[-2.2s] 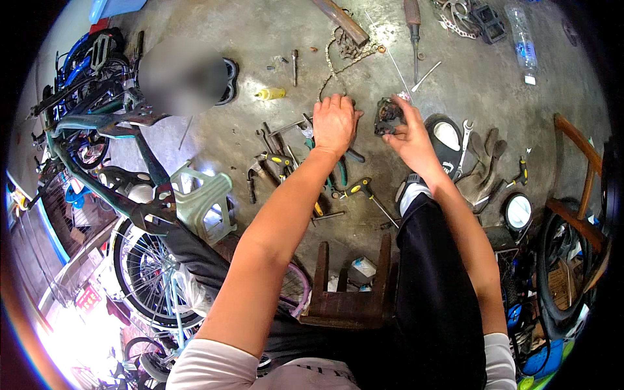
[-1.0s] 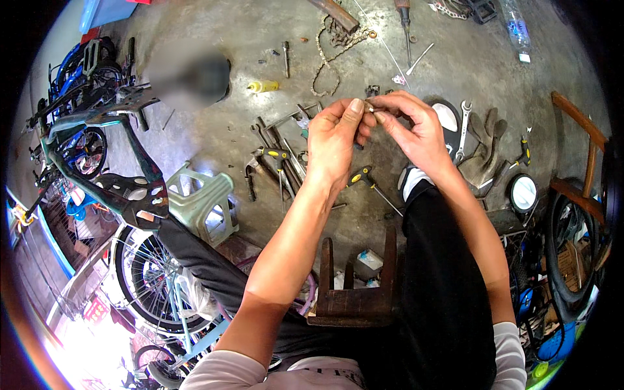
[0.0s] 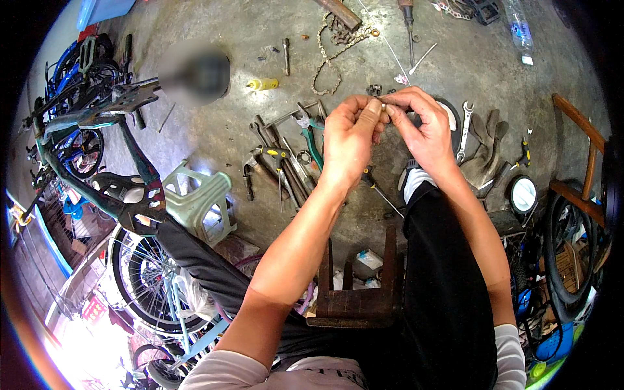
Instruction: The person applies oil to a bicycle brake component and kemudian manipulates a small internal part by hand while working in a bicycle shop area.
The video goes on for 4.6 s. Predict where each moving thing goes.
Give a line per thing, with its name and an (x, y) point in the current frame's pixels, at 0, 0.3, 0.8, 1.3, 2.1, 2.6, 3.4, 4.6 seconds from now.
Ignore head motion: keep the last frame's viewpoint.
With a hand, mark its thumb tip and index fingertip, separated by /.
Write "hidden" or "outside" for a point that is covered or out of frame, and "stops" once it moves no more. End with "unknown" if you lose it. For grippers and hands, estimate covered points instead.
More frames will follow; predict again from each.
small rusty metal disc: (382, 104) (378, 103) (377, 108) (378, 107) (395, 100) (400, 102) (385, 108) (395, 83)
left hand: (376, 100)/(384, 109) (368, 99)/(378, 107) (369, 98)/(379, 109) (371, 97)/(381, 110) (384, 84)/(395, 104) (392, 85)/(400, 107) (376, 109)/(374, 106) (325, 162)/(323, 159)
right hand: (392, 109)/(388, 100) (388, 108)/(386, 101) (382, 112)/(383, 110) (387, 104)/(383, 109) (402, 96)/(398, 104) (406, 94)/(396, 103) (394, 105)/(390, 114) (394, 90)/(397, 82)

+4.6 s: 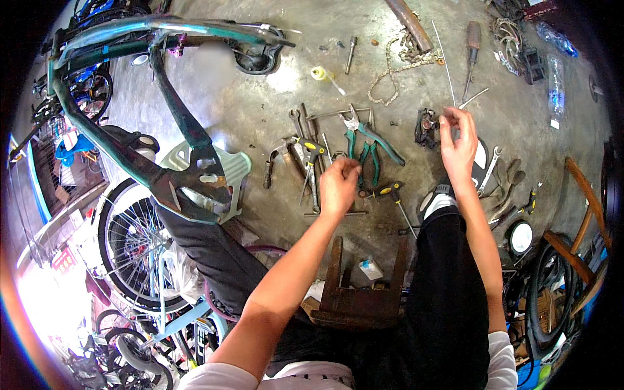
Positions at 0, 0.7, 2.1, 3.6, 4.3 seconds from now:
small rusty metal disc: (448, 113) (464, 118) (463, 116) (455, 118) (406, 158)
left hand: (359, 168)/(356, 165) (396, 116)/(394, 112) (326, 205)/(324, 200) (350, 176)/(340, 172) (369, 193)/(363, 183)
right hand: (445, 120)/(450, 113) (467, 125)/(465, 117) (463, 119)/(462, 111) (458, 119)/(457, 113) (415, 159)/(411, 150)

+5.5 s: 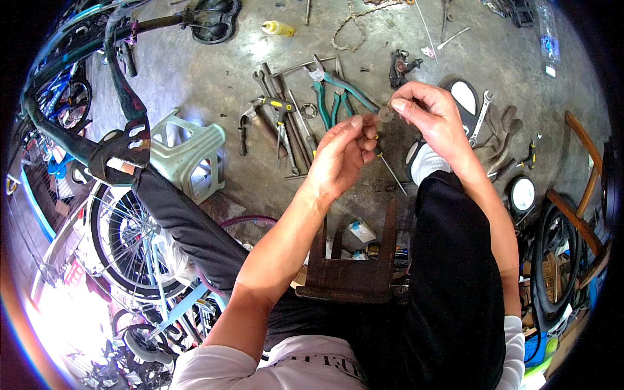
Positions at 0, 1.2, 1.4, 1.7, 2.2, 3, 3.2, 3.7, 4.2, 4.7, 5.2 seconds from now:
small rusty metal disc: (386, 114) (399, 94) (400, 90) (412, 87) (431, 88) (446, 80) (442, 80) (440, 79) (438, 76) (435, 75) (433, 74)
left hand: (359, 122)/(374, 120) (399, 99)/(399, 83) (400, 97)/(401, 80) (404, 96)/(405, 77) (426, 91)/(425, 70) (442, 83)/(436, 59) (438, 80)/(430, 58) (436, 80)/(428, 55) (433, 76)/(423, 53) (429, 74)/(418, 54) (427, 74)/(416, 52)
right hand: (395, 106)/(395, 105) (410, 105)/(405, 90) (405, 107)/(409, 88) (419, 99)/(425, 88) (435, 100)/(441, 86) (451, 85)/(451, 79) (449, 81)/(444, 79) (447, 75)/(440, 77) (448, 74)/(437, 75) (440, 74)/(433, 74) (439, 76)/(432, 75)

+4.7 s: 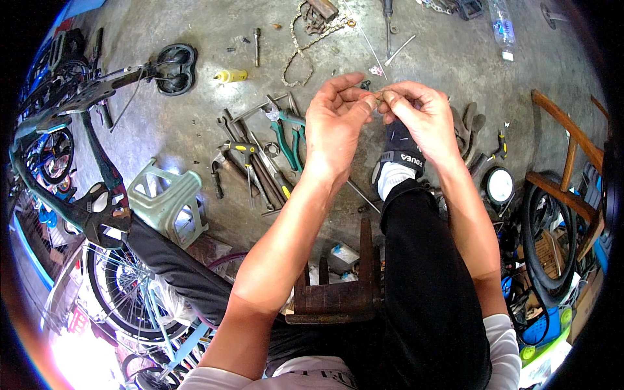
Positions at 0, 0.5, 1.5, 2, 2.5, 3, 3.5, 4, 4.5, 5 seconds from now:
small rusty metal disc: (379, 97) (377, 96) (368, 96) (372, 102) (372, 103) (376, 104) (373, 105) (370, 102) (369, 99) (364, 102)
left hand: (372, 98)/(360, 79) (370, 99)/(358, 78) (364, 102)/(358, 91) (360, 105)/(360, 98) (357, 110)/(360, 101) (357, 99)/(360, 93) (357, 100)/(358, 98) (357, 100)/(359, 100) (354, 100)/(356, 100) (352, 99)/(355, 101)
right hand: (384, 95)/(378, 96) (383, 97)/(377, 97) (379, 103)/(378, 92) (377, 113)/(382, 105) (379, 112)/(382, 105) (381, 110)/(381, 105) (384, 107)/(378, 106) (380, 103)/(385, 102) (383, 93)/(387, 104) (375, 96)/(375, 103)

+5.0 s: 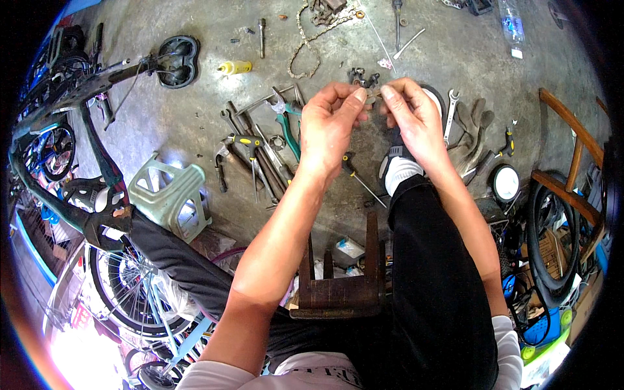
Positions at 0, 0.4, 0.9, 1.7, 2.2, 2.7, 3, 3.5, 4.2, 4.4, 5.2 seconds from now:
small yellow oil bottle: (236, 67) (236, 67) (236, 67) (236, 67) (236, 67) (236, 67) (236, 67) (272, 30) (267, 24) (321, 91) (342, 105)
small rusty metal disc: (373, 96) (375, 95) (376, 95) (370, 105) (376, 105) (369, 103) (371, 98) (374, 92) (381, 89) (382, 84) (372, 86)
left hand: (362, 92)/(364, 94) (346, 89)/(359, 91) (340, 94)/(352, 104) (357, 94)/(364, 95) (347, 97)/(361, 94) (289, 102)/(278, 102) (253, 77)/(223, 72) (256, 55)/(227, 58) (285, 32)/(263, 42) (324, 101)/(305, 87) (338, 117)/(326, 99)
right hand: (386, 90)/(384, 96) (385, 92)/(380, 95) (388, 93)/(385, 92) (379, 106)/(377, 98) (384, 104)/(380, 96) (380, 103)/(374, 95) (381, 101)/(374, 88) (384, 96)/(377, 84) (389, 94)/(385, 83) (388, 88)/(386, 80) (378, 87)/(377, 80)

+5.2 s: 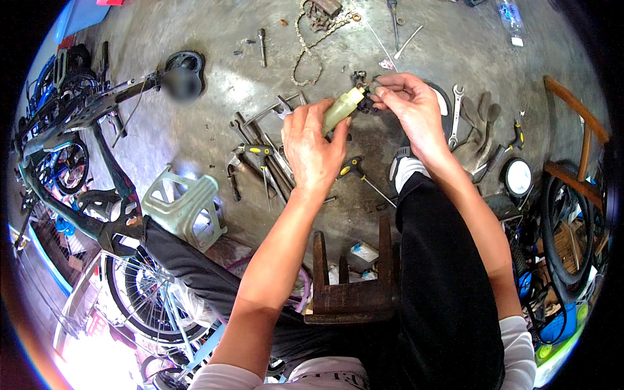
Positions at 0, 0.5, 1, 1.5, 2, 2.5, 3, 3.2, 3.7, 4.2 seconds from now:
small yellow oil bottle: (341, 109) (347, 113) (343, 107) (338, 105) (341, 105) (338, 103) (325, 109) (331, 109) (338, 103) (340, 103)
left hand: (342, 121)/(329, 104) (350, 125)/(332, 108) (346, 119)/(329, 104) (341, 119)/(326, 103) (342, 118)/(326, 102) (340, 116)/(323, 101) (335, 120)/(318, 106) (342, 121)/(324, 107) (352, 117)/(334, 102) (354, 117)/(336, 103)

